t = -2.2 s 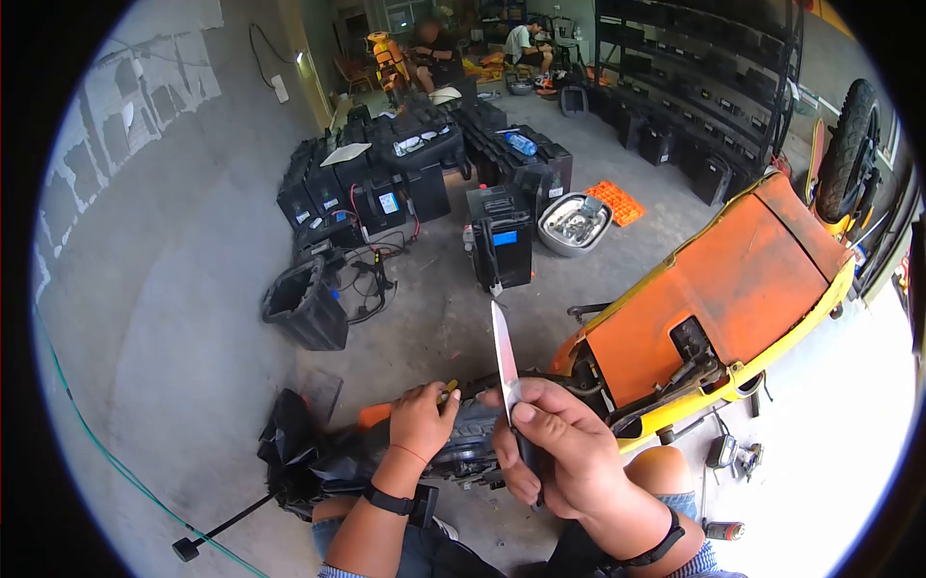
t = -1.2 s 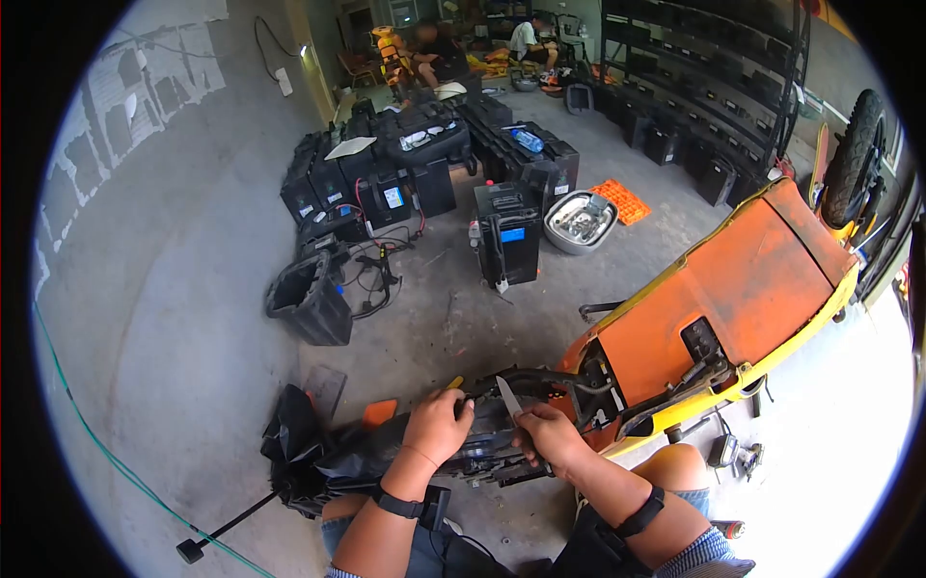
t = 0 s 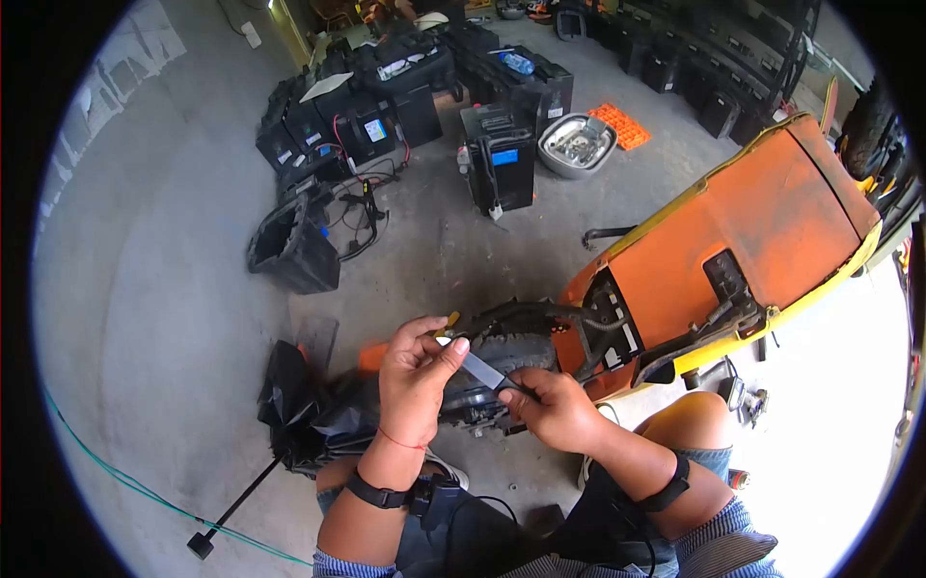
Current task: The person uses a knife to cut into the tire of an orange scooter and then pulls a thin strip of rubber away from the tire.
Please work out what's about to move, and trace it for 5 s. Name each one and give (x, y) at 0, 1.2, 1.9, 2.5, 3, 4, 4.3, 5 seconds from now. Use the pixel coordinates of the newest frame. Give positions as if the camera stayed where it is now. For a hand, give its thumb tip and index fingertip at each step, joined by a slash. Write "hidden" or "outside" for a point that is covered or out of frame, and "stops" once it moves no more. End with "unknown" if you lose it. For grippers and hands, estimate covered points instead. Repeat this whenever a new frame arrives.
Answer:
knife with black handle: (499, 383) (505, 372) (523, 362) (508, 383) (493, 380) stops
left hand: (462, 340)/(446, 316) (463, 382)/(442, 322) (484, 379)/(456, 342) (464, 391)/(443, 339) (463, 385)/(425, 340) (464, 383)/(417, 337) (463, 388)/(417, 344) (462, 389)/(416, 349)
right hand: (502, 397)/(508, 399) (509, 382)/(516, 389) (519, 370)/(528, 381) (510, 395)/(515, 385) (498, 394)/(508, 388) (501, 399)/(517, 399) stops

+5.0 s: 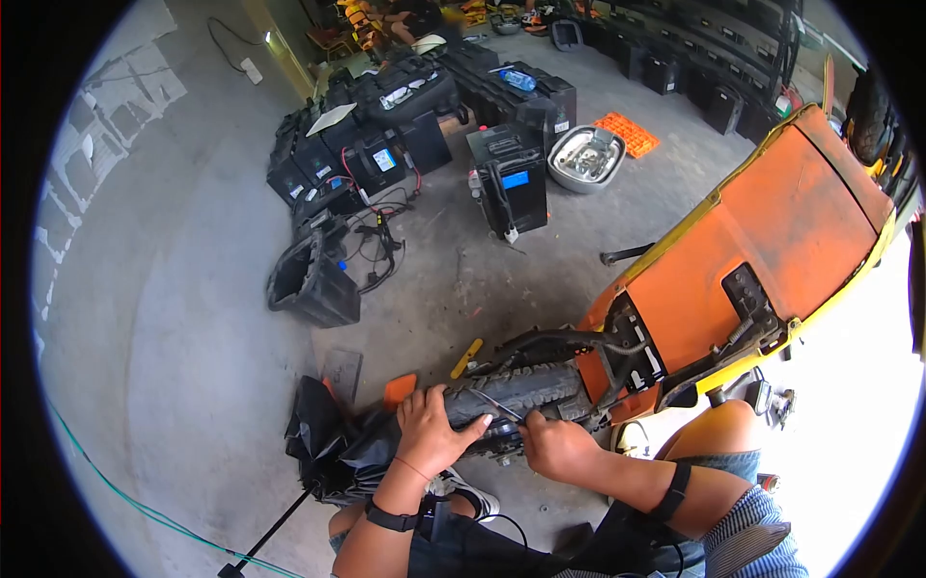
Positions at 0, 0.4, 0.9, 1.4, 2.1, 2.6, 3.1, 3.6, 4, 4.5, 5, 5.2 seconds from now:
knife with black handle: (518, 419) (517, 419) (540, 429) (537, 431) (530, 425) (531, 426) (519, 420) stops
left hand: (486, 423)/(439, 386) (470, 432)/(435, 383) (476, 417)/(460, 371) (490, 420)/(471, 375) (488, 408)/(484, 399) (483, 388)/(478, 385) (438, 374)/(432, 371) (439, 385)/(435, 382) (445, 386)/(437, 385) (462, 396)/(443, 374) (477, 409)/(454, 378) (482, 421)/(453, 382)
right hand: (524, 433)/(538, 431) (526, 433)/(541, 428) (547, 443)/(562, 437) (543, 446)/(558, 442) (539, 439)/(552, 434) (537, 444)/(553, 441) (522, 437)/(535, 434) stops

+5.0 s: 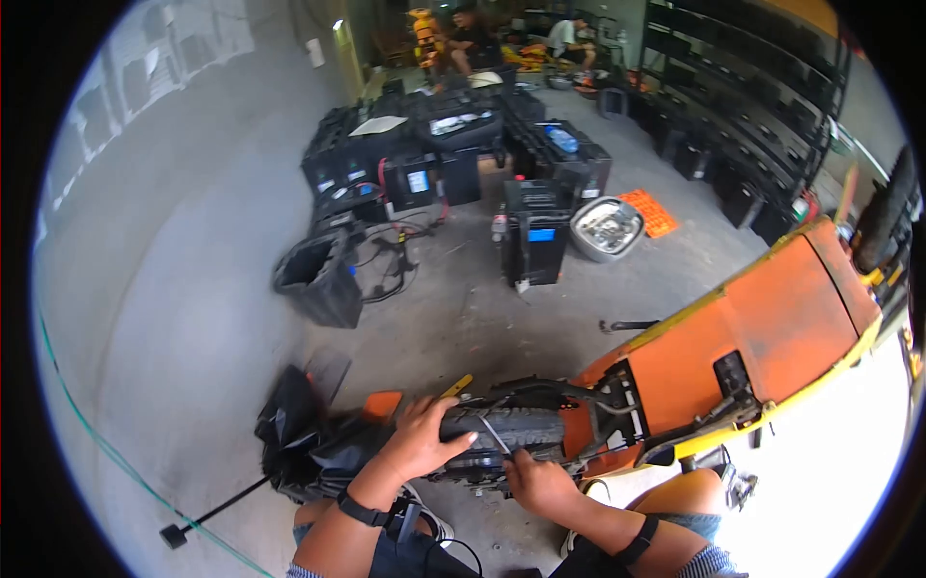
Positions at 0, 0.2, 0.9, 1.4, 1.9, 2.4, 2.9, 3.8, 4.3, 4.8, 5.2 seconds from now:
left hand: (476, 435)/(460, 402) (476, 448)/(454, 406) (499, 450)/(508, 447) (508, 461)/(514, 445) (455, 437)/(430, 400) (459, 448)/(435, 407) (459, 456)/(430, 413) (439, 452)/(435, 411) stops

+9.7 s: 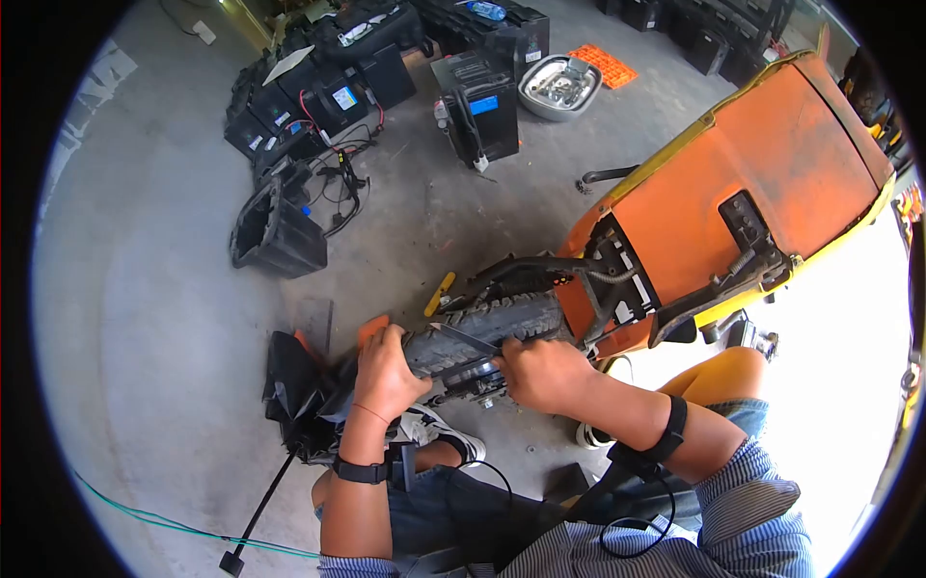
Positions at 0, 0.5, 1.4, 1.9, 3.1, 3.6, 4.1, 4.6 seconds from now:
knife with black handle: (491, 350) (501, 351) (490, 349) (501, 353) (492, 347) (498, 325) (503, 382) (499, 396)
left hand: (427, 374)/(405, 334) (427, 373)/(404, 334) (427, 378)/(401, 328) (429, 378)/(402, 330) (427, 373)/(403, 335) (429, 376)/(404, 331) (478, 416)/(454, 360) (473, 405)/(472, 398)
right hand: (503, 367)/(519, 360) (510, 368)/(528, 362) (499, 369)/(514, 366) (515, 369)/(530, 365) (498, 364)/(517, 355) (500, 349)/(522, 351) (502, 398)/(523, 393) (499, 413)/(523, 408)

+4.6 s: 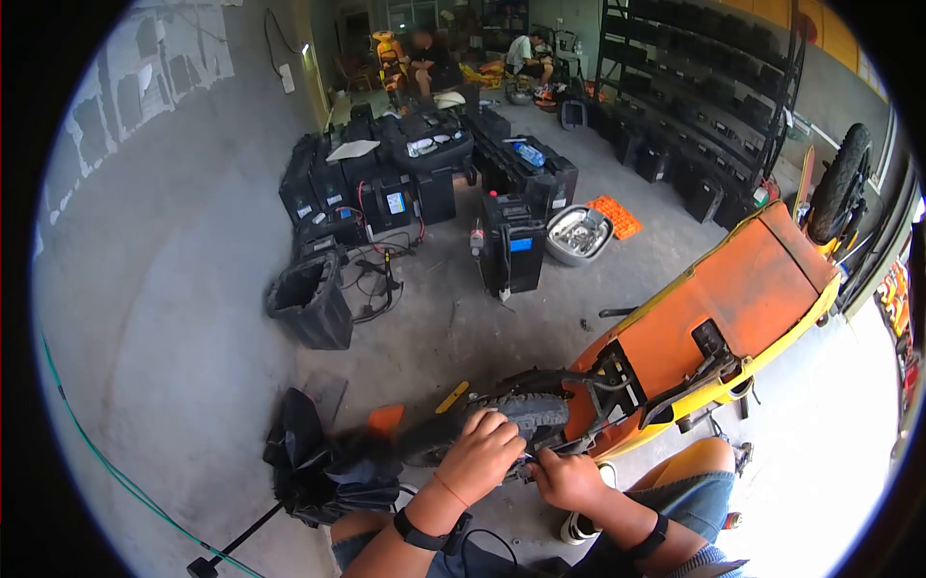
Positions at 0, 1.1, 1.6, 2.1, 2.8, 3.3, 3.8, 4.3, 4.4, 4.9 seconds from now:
knife with black handle: (530, 457) (515, 438) (524, 440) (520, 441) stops
left hand: (518, 454)/(518, 449) (497, 434)/(466, 394) (501, 438)/(473, 398) (500, 430)/(472, 399) (506, 423)/(475, 405) (504, 426)/(474, 405) (501, 426)/(472, 410) (499, 421)/(475, 410) (493, 420)/(473, 412) (501, 418)/(476, 410)
right hand: (529, 469)/(547, 467) (517, 452)/(529, 451) (531, 450)/(541, 451) (522, 456)/(538, 460) (526, 451)/(541, 453) (527, 447)/(542, 457) stops

